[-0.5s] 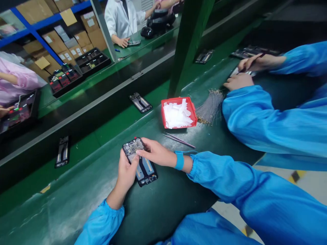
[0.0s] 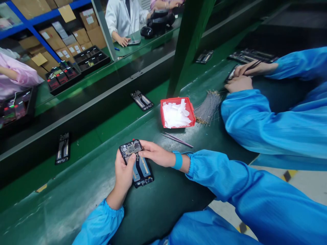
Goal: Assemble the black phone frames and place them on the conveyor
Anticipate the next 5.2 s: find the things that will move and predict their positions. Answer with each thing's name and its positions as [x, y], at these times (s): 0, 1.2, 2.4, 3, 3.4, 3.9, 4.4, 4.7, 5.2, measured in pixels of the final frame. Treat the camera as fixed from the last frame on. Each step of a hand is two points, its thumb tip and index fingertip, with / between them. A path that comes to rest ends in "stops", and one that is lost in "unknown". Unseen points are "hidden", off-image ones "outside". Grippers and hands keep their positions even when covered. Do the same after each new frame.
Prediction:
black phone frame: [136, 163] [133, 147] [105, 121] stops
black phone frame: [62, 148] [62, 148] [70, 138] [126, 146] [124, 143] [126, 143] stops
left hand: [134, 153]/[129, 147] [126, 147]/[124, 141] [92, 142]/[86, 145] [131, 153]/[126, 149] [127, 149]/[125, 144] [126, 149]/[123, 141] [128, 150]/[126, 143] [128, 149]/[126, 144] [131, 150]/[127, 145]
right hand: [136, 155]/[131, 150] [131, 152]/[132, 148] [131, 161]/[127, 154] [135, 153]/[136, 151] [134, 154]/[132, 153] [133, 155]/[135, 153] [134, 156]/[136, 155] [136, 155]/[134, 154] [136, 154]/[137, 154]

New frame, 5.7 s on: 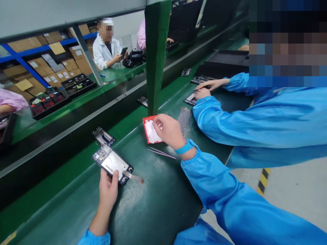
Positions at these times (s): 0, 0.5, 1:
black phone frame: [113, 164] [114, 169] [121, 169]
left hand: [117, 169]/[112, 162] [107, 168]/[109, 162] [115, 169]/[107, 162]
right hand: [155, 123]/[153, 124] [124, 179]/[121, 179] [126, 163]/[126, 164]

